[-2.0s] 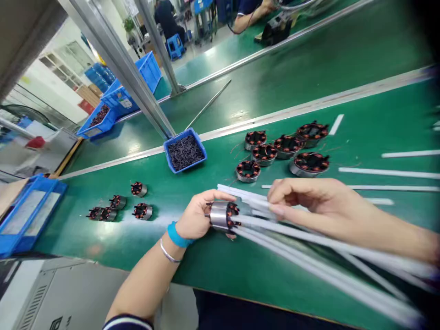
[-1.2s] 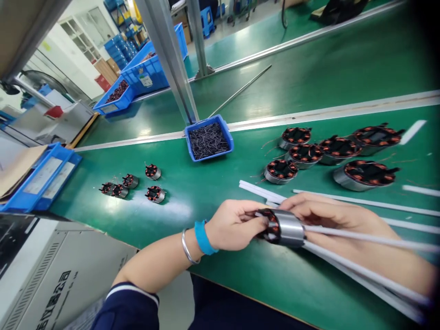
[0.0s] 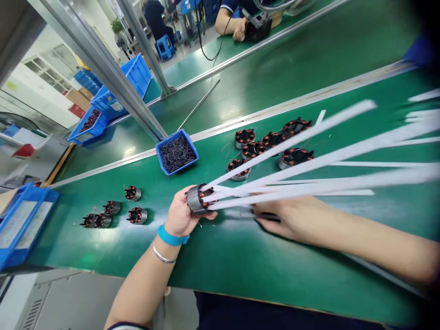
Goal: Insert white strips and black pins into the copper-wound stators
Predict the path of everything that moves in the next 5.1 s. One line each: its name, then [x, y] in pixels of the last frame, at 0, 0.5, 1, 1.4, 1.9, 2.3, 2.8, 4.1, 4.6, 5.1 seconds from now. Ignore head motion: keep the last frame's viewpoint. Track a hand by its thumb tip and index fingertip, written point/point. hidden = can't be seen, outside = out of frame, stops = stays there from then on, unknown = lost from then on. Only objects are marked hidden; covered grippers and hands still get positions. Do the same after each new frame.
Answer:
copper-wound stator: [199, 198] [227, 218] [242, 217] [240, 225] [249, 227] [244, 227] [213, 219] hidden hidden hidden
long white strip: [316, 191] [327, 220] [327, 192] [300, 229] [293, 218] [316, 205] [296, 167] hidden hidden hidden
long white strip: [351, 257] [359, 251] [331, 257] [298, 254] [294, 250] [321, 260] [309, 245] hidden hidden hidden
long white strip: hidden hidden hidden hidden hidden hidden hidden [286, 227] [286, 227] [270, 216]
left hand: [208, 196]/[210, 191] [238, 220]/[238, 207] [243, 224]/[244, 200] [236, 226]/[244, 213] [238, 231]/[248, 216] [233, 227]/[244, 219] [224, 216]/[227, 210] unknown
right hand: [260, 215]/[257, 217] [257, 219]/[265, 230] [246, 216]/[254, 219] [243, 226]/[248, 221] [245, 225]/[256, 228] [247, 221]/[272, 227] [251, 211]/[240, 202] unknown

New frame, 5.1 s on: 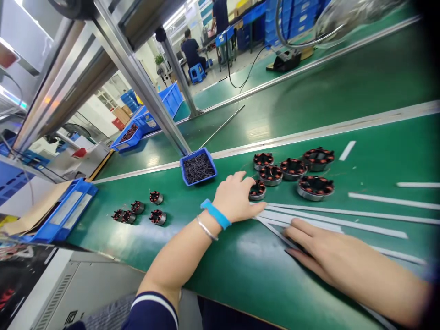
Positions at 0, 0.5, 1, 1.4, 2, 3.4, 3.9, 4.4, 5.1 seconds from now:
copper-wound stator: [256, 190] [232, 204] [256, 226] [265, 235] [268, 244] [262, 234] [267, 241] [271, 247] [273, 251]
long white strip: [292, 245] [358, 284] [338, 278] [361, 303] [389, 313] hidden hidden hidden [397, 312]
long white strip: [385, 251] [385, 251] [385, 251] [385, 251] [385, 251] [363, 296] [328, 280] [309, 264] [356, 291]
left hand: [264, 205]/[257, 193] [224, 190]/[235, 190] [256, 229]/[257, 211] [258, 232]/[260, 222] [261, 244]/[260, 235] [256, 238]/[265, 220] [257, 242]/[264, 233] [258, 250]/[264, 237] [256, 242]/[271, 236]
right hand: [288, 239]/[289, 248] [282, 225]/[278, 228] [265, 222]/[277, 235] [262, 234]/[276, 243] [263, 233]/[285, 250] [266, 227]/[278, 237] [257, 236]/[267, 242] [265, 237]/[286, 255] [262, 238]/[297, 248]

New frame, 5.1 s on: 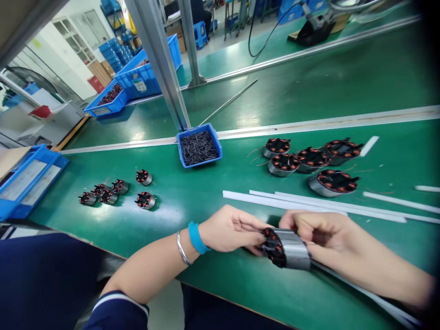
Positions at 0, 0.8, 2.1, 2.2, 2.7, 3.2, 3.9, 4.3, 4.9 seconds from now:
copper-wound stator: [286, 249] [254, 229] [273, 239] [271, 240] [277, 251] [253, 233] [252, 222] [271, 231] [268, 240]
long white strip: [371, 295] [379, 301] [343, 286] [340, 283] [348, 294] [346, 296] [365, 293] hidden hidden
long white strip: [364, 291] [348, 262] hidden hidden hidden [359, 289] [389, 281] hidden hidden
long white strip: [282, 204] [251, 197] [304, 241] [300, 237] [341, 287] [369, 275] [396, 269] hidden hidden
long white strip: hidden hidden [258, 207] [258, 207] [258, 207] [258, 207] [357, 233] [352, 280] [344, 286]
left hand: [274, 243]/[279, 231] [270, 239]/[260, 217] [260, 237]/[267, 233] [261, 240]/[270, 233] [262, 251]/[276, 242] [265, 235]/[268, 216] [261, 221]/[258, 191] [267, 233]/[273, 212] [263, 237]/[265, 232]
right hand: [281, 237]/[320, 250] [247, 195]/[250, 202] [272, 236]/[280, 246] [273, 236]/[281, 247] [278, 235]/[314, 256] [266, 210]/[265, 208] [329, 237]/[355, 245] [279, 228]/[289, 236] [282, 234]/[309, 247]

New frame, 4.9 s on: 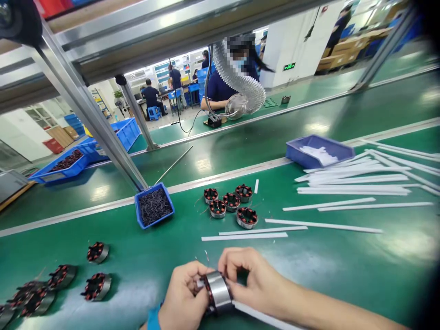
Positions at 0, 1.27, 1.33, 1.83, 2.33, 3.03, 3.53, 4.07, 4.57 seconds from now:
copper-wound stator: [216, 292] [199, 278] [199, 277] [217, 283] [221, 289] [197, 273] [210, 274] [221, 287] [223, 301]
long white strip: [265, 317] [282, 308] [284, 317] [272, 285] [269, 284] [269, 243] [285, 243] hidden hidden
long white strip: [244, 237] [247, 271] [277, 304] [282, 319] [271, 315] [275, 270] [288, 264] hidden hidden
long white strip: [263, 230] [263, 230] [263, 230] [263, 230] [263, 230] [224, 248] [287, 296] [266, 315] [264, 318]
left hand: [214, 291]/[215, 284] [213, 284]/[198, 267] [212, 284]/[201, 264] [218, 290]/[218, 262] [210, 295]/[222, 276] [207, 278]/[203, 268] [209, 283]/[217, 263] [216, 289]/[218, 280] [219, 304]/[219, 288]
right hand: [222, 281]/[238, 286] [223, 280]/[230, 283] [221, 287]/[228, 286] [233, 188]/[205, 200] [219, 275]/[236, 280] [227, 252]/[233, 251] [225, 272]/[232, 275] [222, 282]/[234, 290] [226, 300]/[247, 297]

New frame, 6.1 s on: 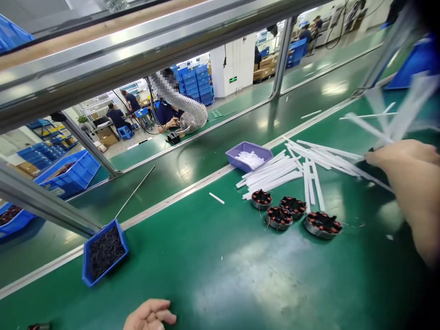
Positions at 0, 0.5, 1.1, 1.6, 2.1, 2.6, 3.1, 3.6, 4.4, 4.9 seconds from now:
copper-wound stator: outside outside outside outside [109, 329] [113, 325] outside outside stops
small bunch of black pins: hidden hidden hidden hidden hidden hidden [134, 279] [130, 313] [127, 318] [135, 317]

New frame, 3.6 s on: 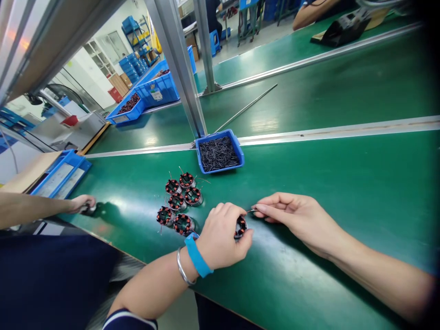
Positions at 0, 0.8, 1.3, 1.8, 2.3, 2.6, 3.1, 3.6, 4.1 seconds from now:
small bunch of black pins: [254, 210] [252, 212] [255, 215] [253, 217] [253, 217] [255, 217] [250, 214] [247, 213] [236, 219]
left hand: [251, 231]/[248, 219] [251, 232]/[249, 220] [253, 227]/[254, 220] [254, 229]/[254, 223] [254, 229]/[255, 223] [255, 230]/[257, 223] [253, 229]/[256, 221] [255, 247]/[241, 211] [257, 250]/[244, 211]
right hand: [255, 206]/[255, 207] [254, 209]/[255, 212] [255, 217]/[250, 215] [259, 215]/[251, 221] [261, 217]/[255, 221] [263, 216]/[254, 221] [253, 213]/[251, 224] [252, 217]/[241, 216] [237, 220]/[239, 229]

